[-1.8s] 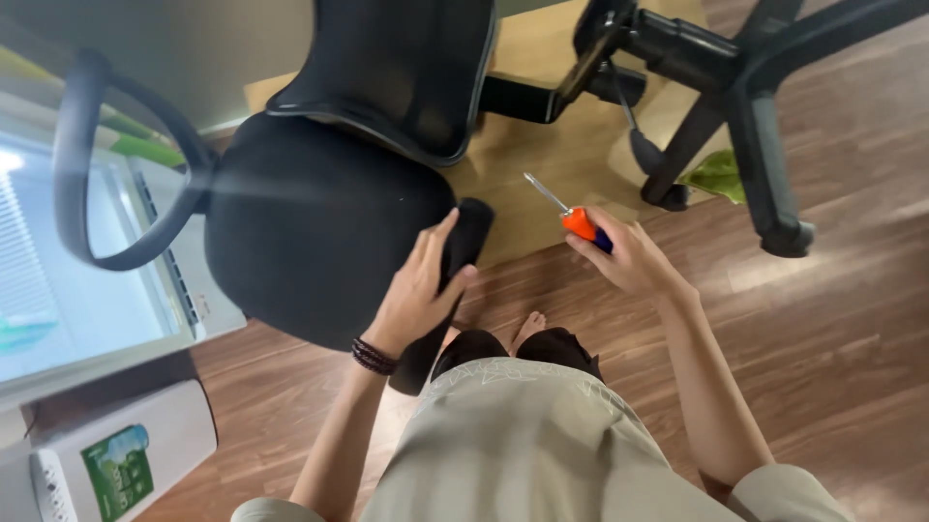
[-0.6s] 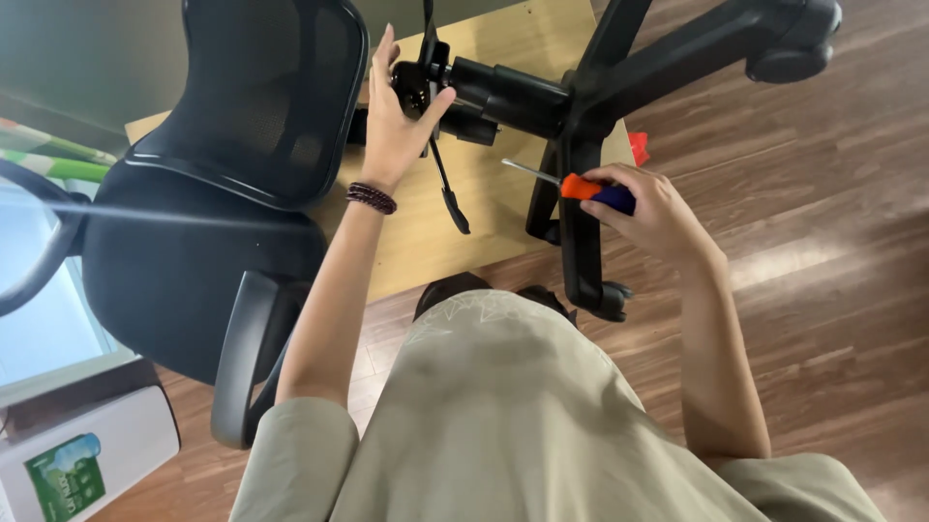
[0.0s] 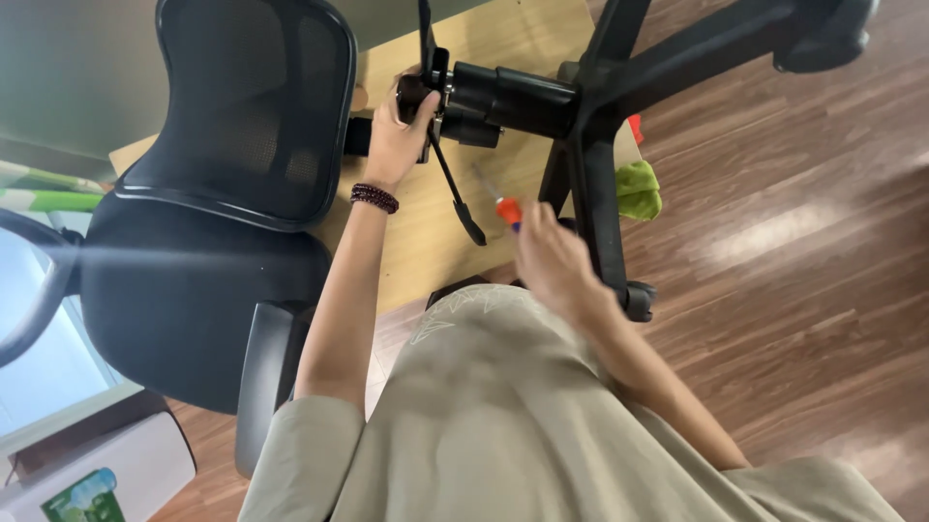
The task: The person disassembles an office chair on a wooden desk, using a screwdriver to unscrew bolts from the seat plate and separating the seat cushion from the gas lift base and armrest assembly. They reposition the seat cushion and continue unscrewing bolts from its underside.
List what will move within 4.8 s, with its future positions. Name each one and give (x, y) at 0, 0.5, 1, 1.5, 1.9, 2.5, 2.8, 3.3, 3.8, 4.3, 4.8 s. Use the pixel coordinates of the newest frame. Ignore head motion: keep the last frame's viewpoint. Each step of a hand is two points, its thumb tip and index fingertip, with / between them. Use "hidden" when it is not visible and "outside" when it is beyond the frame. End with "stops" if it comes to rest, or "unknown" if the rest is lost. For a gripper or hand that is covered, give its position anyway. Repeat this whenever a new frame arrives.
orange and blue screwdriver: (507, 210) (524, 202) (555, 185) (546, 193) (524, 235) (483, 175) (455, 169) (442, 144) (452, 140) (458, 132) (479, 104)
black office chair frame with backrest and wheeled base: (447, 87) (459, 88) (464, 87) (465, 88) (462, 89) (451, 88) (451, 88) (440, 80) (447, 81) (455, 77) (462, 56)
left hand: (437, 97)/(425, 68) (446, 101)/(436, 82) (451, 101)/(439, 99) (450, 103)/(436, 87) (449, 99)/(440, 86) (424, 152)/(400, 107) (299, 258)/(247, 230) (304, 291)/(273, 277) (215, 186)/(211, 212) (211, 178)/(211, 189) (185, 141)/(179, 145)
right hand: (511, 228)/(529, 215) (524, 209)/(530, 208) (553, 198)/(566, 178) (544, 202)/(555, 188) (518, 246)/(526, 245) (451, 194)/(474, 154) (423, 188)/(448, 150) (423, 146)/(438, 159) (426, 142)/(441, 161) (429, 135)/(441, 152) (447, 113)/(447, 121)

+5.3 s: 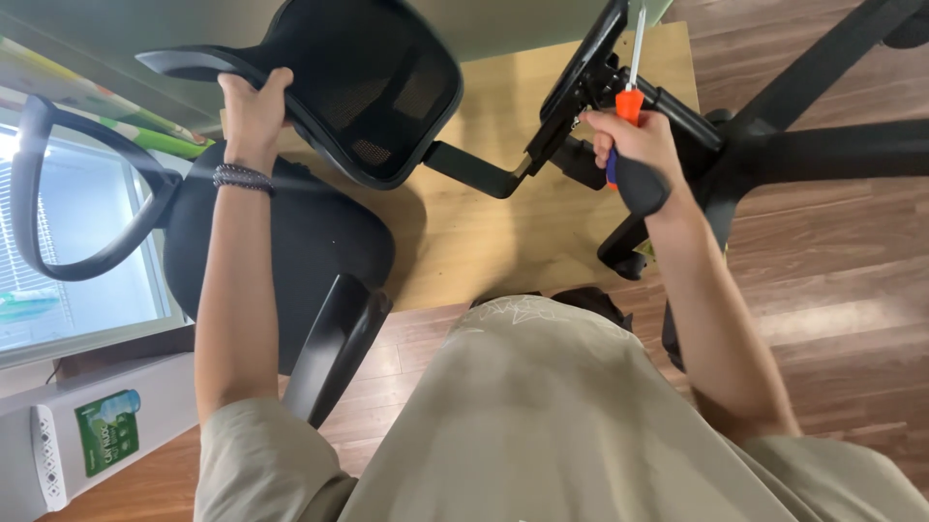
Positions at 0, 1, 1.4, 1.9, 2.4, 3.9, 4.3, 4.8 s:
orange and blue screwdriver: (629, 103) (663, 42) (684, 183) (695, 266) (652, 221) (649, 231) (649, 235) (636, 240)
black office chair frame with backrest and wheeled base: (613, 83) (604, 59) (586, 58) (581, 69) (583, 75) (603, 81) (602, 87) (593, 88)
left hand: (287, 70)/(257, 75) outside outside outside outside outside/(264, 9) outside/(269, 2) outside/(260, 18)
right hand: (591, 114)/(591, 128) (631, 52)/(629, 69) (671, 194)/(679, 188) (691, 276)/(692, 268) (649, 232)/(659, 234) (644, 242)/(656, 225) (643, 247)/(657, 228) (641, 251)/(638, 241)

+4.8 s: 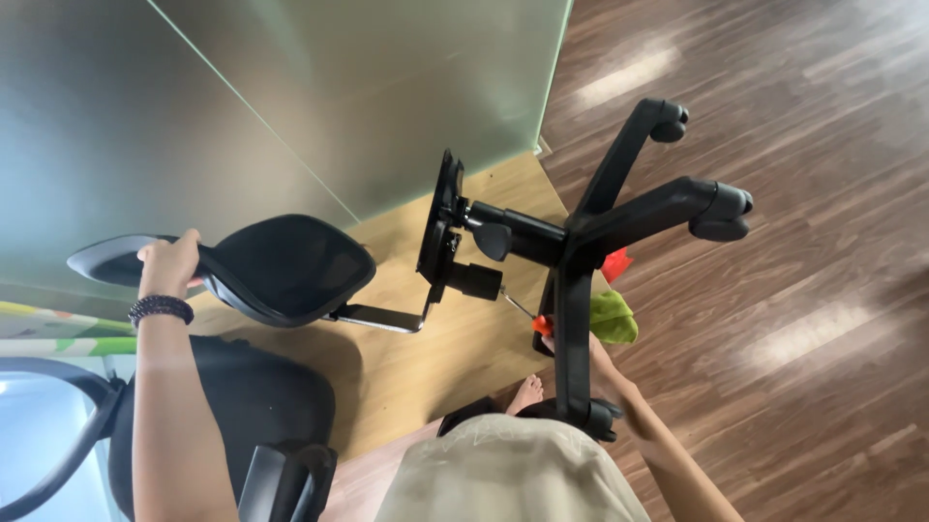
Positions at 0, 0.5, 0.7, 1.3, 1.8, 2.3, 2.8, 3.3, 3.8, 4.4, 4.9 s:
left hand: (193, 232)/(171, 252) (187, 241)/(158, 261) (185, 241)/(156, 259) (183, 244)/(156, 261) (183, 244)/(155, 262) (184, 246)/(152, 264) (186, 244)/(142, 264) (204, 259)/(127, 263) (183, 251)/(122, 249) (165, 223)/(97, 226) (165, 225)/(101, 214)
right hand: (549, 334)/(545, 325) (554, 337)/(546, 323) (554, 338)/(548, 322) (554, 329)/(550, 318) (550, 341)/(546, 322) (537, 332)/(542, 310) (537, 337)/(533, 295) (536, 331)/(528, 307) (535, 338)/(526, 318) stops

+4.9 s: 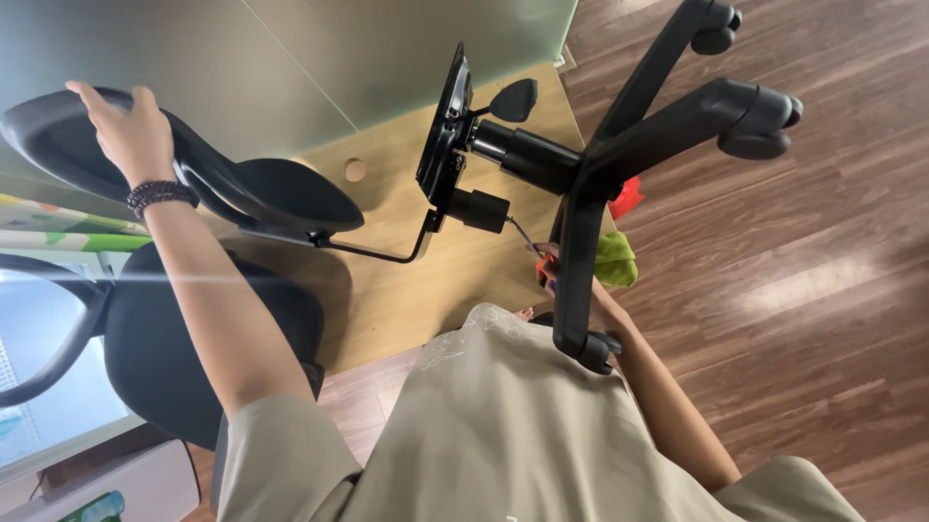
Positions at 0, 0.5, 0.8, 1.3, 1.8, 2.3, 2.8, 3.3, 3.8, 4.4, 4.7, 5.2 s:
orange and blue screwdriver: (546, 264) (543, 264) (534, 270) (530, 274) (533, 264) (530, 268) (535, 265) (524, 243) (515, 240) (512, 236) (518, 236) (512, 243)
left hand: (137, 103)/(61, 83) (122, 125)/(53, 108) (106, 118)/(41, 102) (115, 111)/(52, 97) (111, 90)/(43, 69) (113, 84)/(56, 65) (119, 84)/(48, 60) (118, 86)/(47, 70) stops
right hand: (545, 268)/(531, 250) (541, 276)/(530, 250) (534, 285)/(523, 257) (529, 291)/(516, 260) (531, 284)/(520, 248) (526, 290)/(521, 252) (534, 260)/(528, 253) (501, 233)/(509, 227) (502, 222)/(499, 235) (497, 226)/(501, 231) (497, 225)/(501, 227) (498, 230)/(494, 238)

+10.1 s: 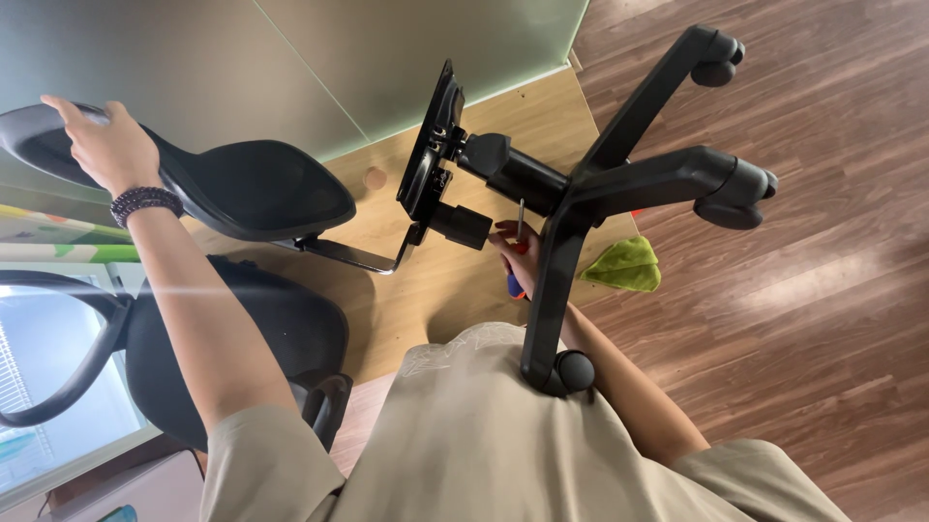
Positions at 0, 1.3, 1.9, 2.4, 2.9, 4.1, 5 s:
orange and blue screwdriver: (518, 246) (519, 250) (522, 248) (519, 247) (518, 248) (600, 257) (570, 148)
black office chair frame with backrest and wheeled base: (459, 146) (459, 148) (460, 147) (459, 145) (458, 145) (468, 142) (476, 165)
left hand: (106, 115)/(37, 97) (107, 117)/(36, 95) (110, 115)/(39, 96) (112, 112)/(42, 98) (112, 107)/(42, 92) (118, 106)/(51, 82) (130, 110)/(108, 96)
right hand: (493, 237)/(495, 233) (492, 243)/(496, 239) (496, 238)/(496, 237) (491, 242)/(495, 238) (492, 241)/(490, 236) (573, 230)/(570, 223) (561, 138)/(566, 138)

